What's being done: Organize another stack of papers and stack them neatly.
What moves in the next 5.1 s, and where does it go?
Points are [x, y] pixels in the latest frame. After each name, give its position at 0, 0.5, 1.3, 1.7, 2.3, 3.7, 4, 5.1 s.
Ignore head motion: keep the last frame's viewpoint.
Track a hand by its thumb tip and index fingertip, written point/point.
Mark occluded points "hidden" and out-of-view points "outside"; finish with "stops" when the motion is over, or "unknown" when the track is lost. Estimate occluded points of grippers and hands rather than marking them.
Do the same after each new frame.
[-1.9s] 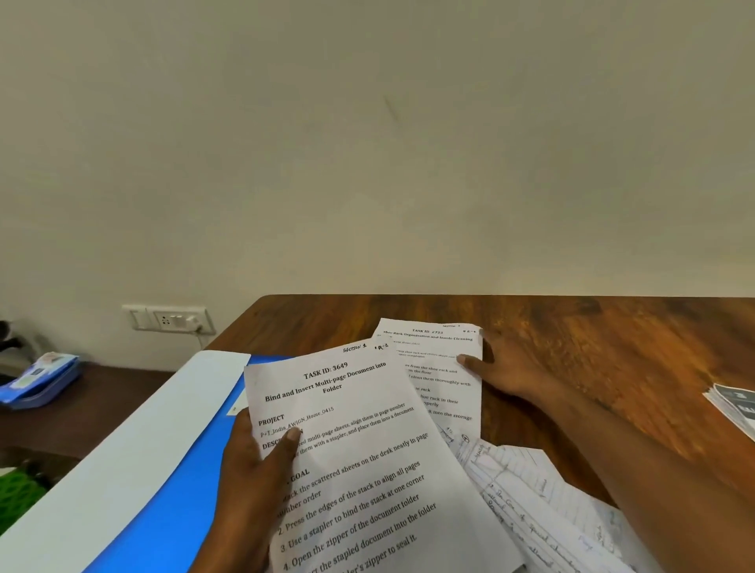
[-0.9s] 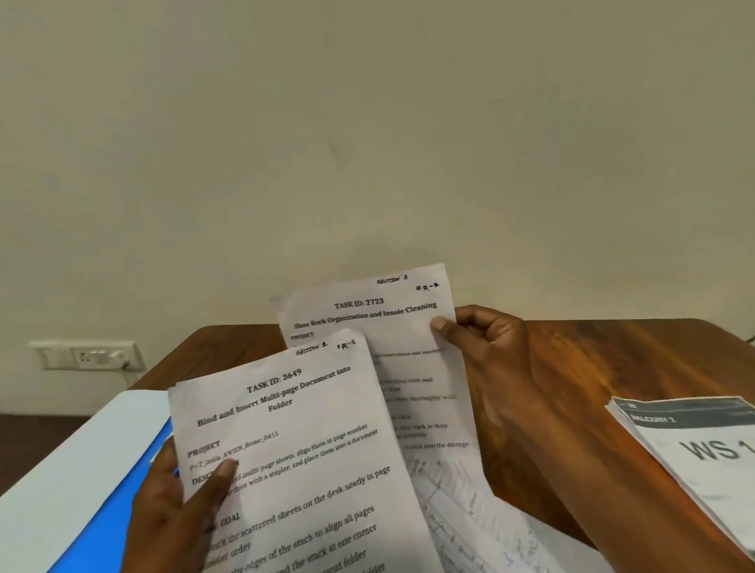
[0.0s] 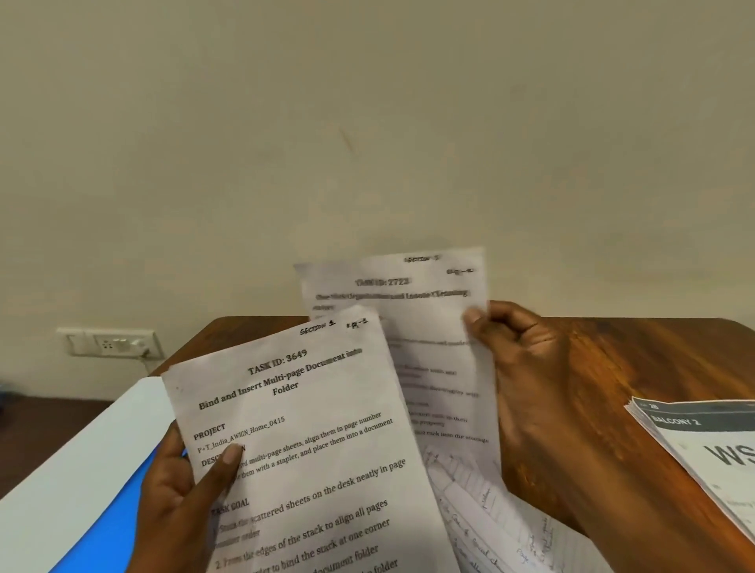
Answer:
stack of printed papers (Task ID 3649): [309, 461] [313, 473] [342, 443] [422, 403] [444, 404] [489, 382] [491, 385] [500, 389]
left hand: [238, 454]/[223, 403] [244, 463]/[231, 409] [258, 381]/[240, 360] [345, 366]/[240, 278] [397, 479]/[392, 458] [411, 459]/[379, 420] [395, 449]/[375, 416] [403, 454]/[378, 418]
right hand: [468, 315]/[469, 311] [456, 347]/[451, 340] [430, 332]/[425, 315] [527, 327]/[546, 320] [498, 444]/[504, 430] [521, 413]/[524, 389] stops

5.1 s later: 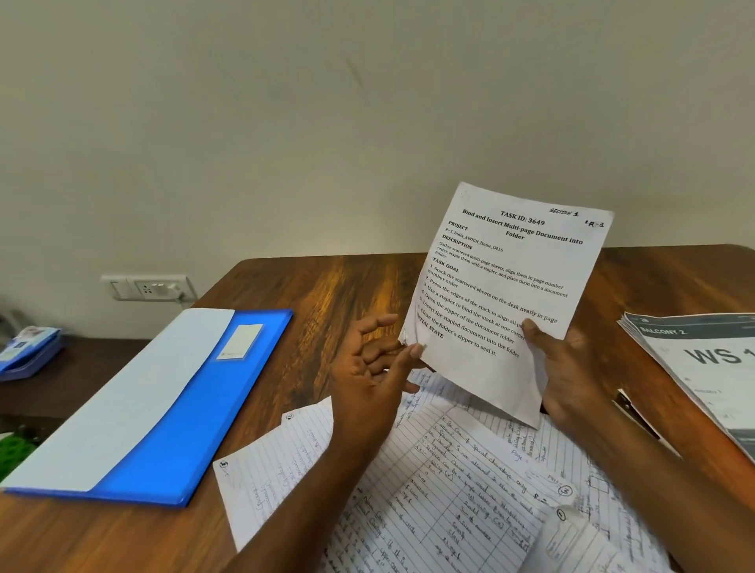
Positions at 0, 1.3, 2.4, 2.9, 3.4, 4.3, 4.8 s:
left hand: [413, 345]/[392, 319] [424, 352]/[397, 332] [429, 362]/[405, 319] [397, 341]/[392, 323] [387, 336]/[397, 343] [396, 344]/[389, 335] [407, 346]/[393, 343]

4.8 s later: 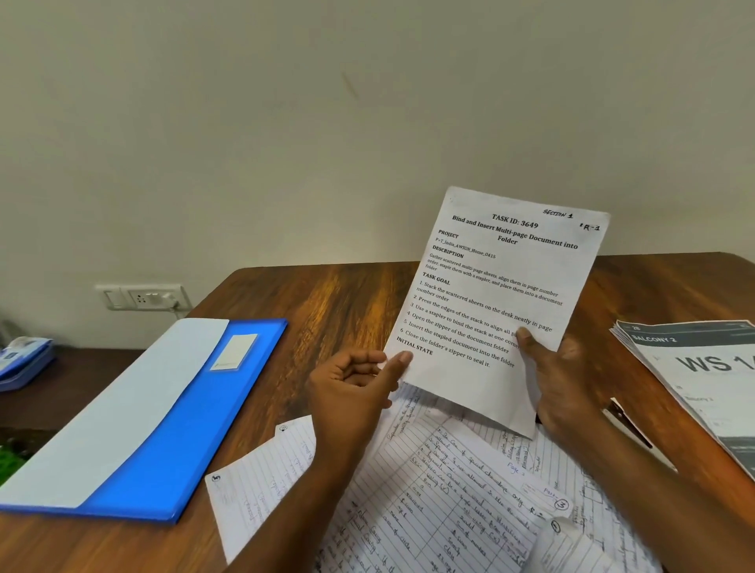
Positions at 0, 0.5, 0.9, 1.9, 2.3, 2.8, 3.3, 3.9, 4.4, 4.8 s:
stack of printed papers (Task ID 3649): [490, 304] [495, 303] [499, 302] [473, 309] [418, 330] [367, 318] [379, 327] [382, 335] [386, 348] [393, 350]
left hand: [401, 356]/[387, 353] [382, 356]/[381, 343] [394, 361]/[402, 355] [368, 351]/[389, 344] [384, 366]/[384, 350] [356, 355]/[347, 336] [361, 360]/[354, 347] [363, 365]/[357, 354] [368, 377]/[368, 365] [370, 375]/[372, 366]
right hand: [517, 335]/[524, 311] [521, 334]/[528, 313] [523, 333]/[529, 313] [506, 336]/[507, 316] [481, 369]/[465, 346] [484, 370]/[476, 365] [489, 366]/[477, 355] [483, 376]/[473, 360] [477, 370]/[470, 376] [463, 376]/[471, 388]

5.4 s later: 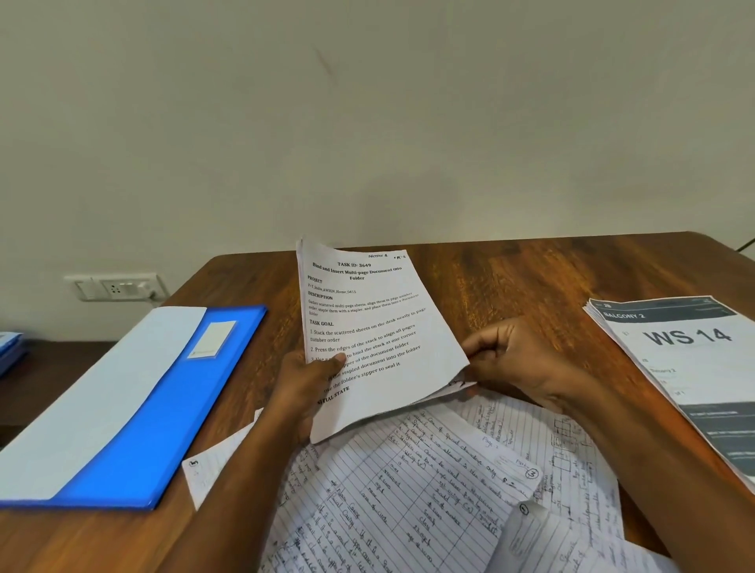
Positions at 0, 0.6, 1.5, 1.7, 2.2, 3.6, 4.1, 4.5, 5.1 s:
right hand: [458, 376]/[451, 362] [460, 374]/[450, 355] [451, 371]/[445, 357] [456, 376]/[443, 364] [455, 371]/[452, 363] [461, 363]/[449, 346] [461, 362]/[453, 346] [464, 367]/[455, 348] [459, 374]/[448, 359]

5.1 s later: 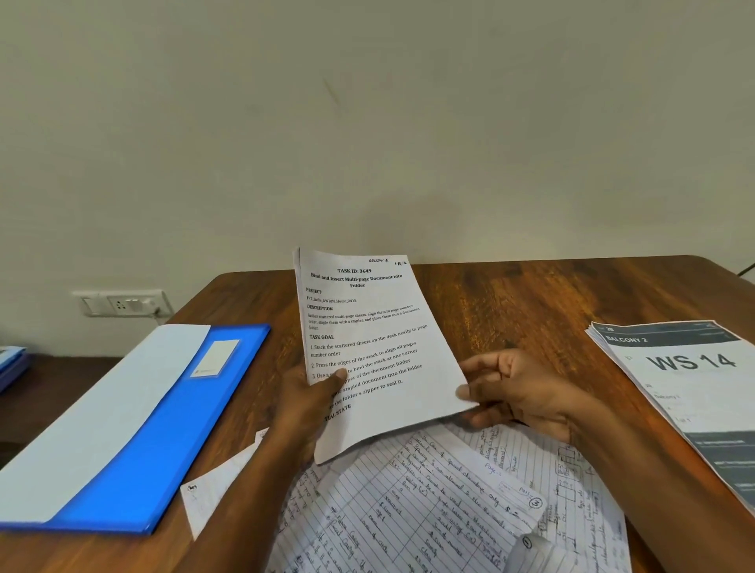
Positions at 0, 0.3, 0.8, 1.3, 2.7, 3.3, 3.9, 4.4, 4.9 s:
stack of printed papers (Task ID 3649): [377, 346] [381, 346] [440, 406] [418, 448] [409, 445] stops
left hand: [345, 376]/[344, 362] [348, 377]/[347, 364] [391, 422]/[396, 408] [358, 367]/[363, 364] [355, 362]/[358, 357] stops
right hand: [461, 398]/[451, 382] [472, 416]/[465, 397] [487, 344]/[482, 335] [447, 374]/[442, 362] [456, 366]/[476, 327] [469, 353]/[456, 345] [473, 351]/[471, 359] [471, 348]/[476, 339] [477, 347]/[473, 338]

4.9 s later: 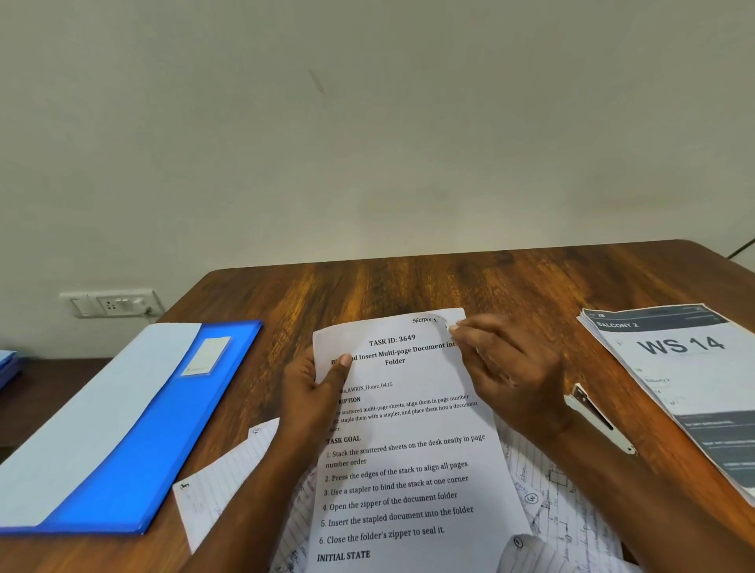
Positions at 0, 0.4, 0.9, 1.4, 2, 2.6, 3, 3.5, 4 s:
right hand: [467, 337]/[463, 328] [469, 334]/[466, 319] [472, 335]/[467, 324] [468, 336]/[466, 329] [466, 334]/[460, 319] [452, 350]/[465, 312] [464, 336]/[464, 329] [462, 338]/[454, 331] [466, 336]/[466, 301]

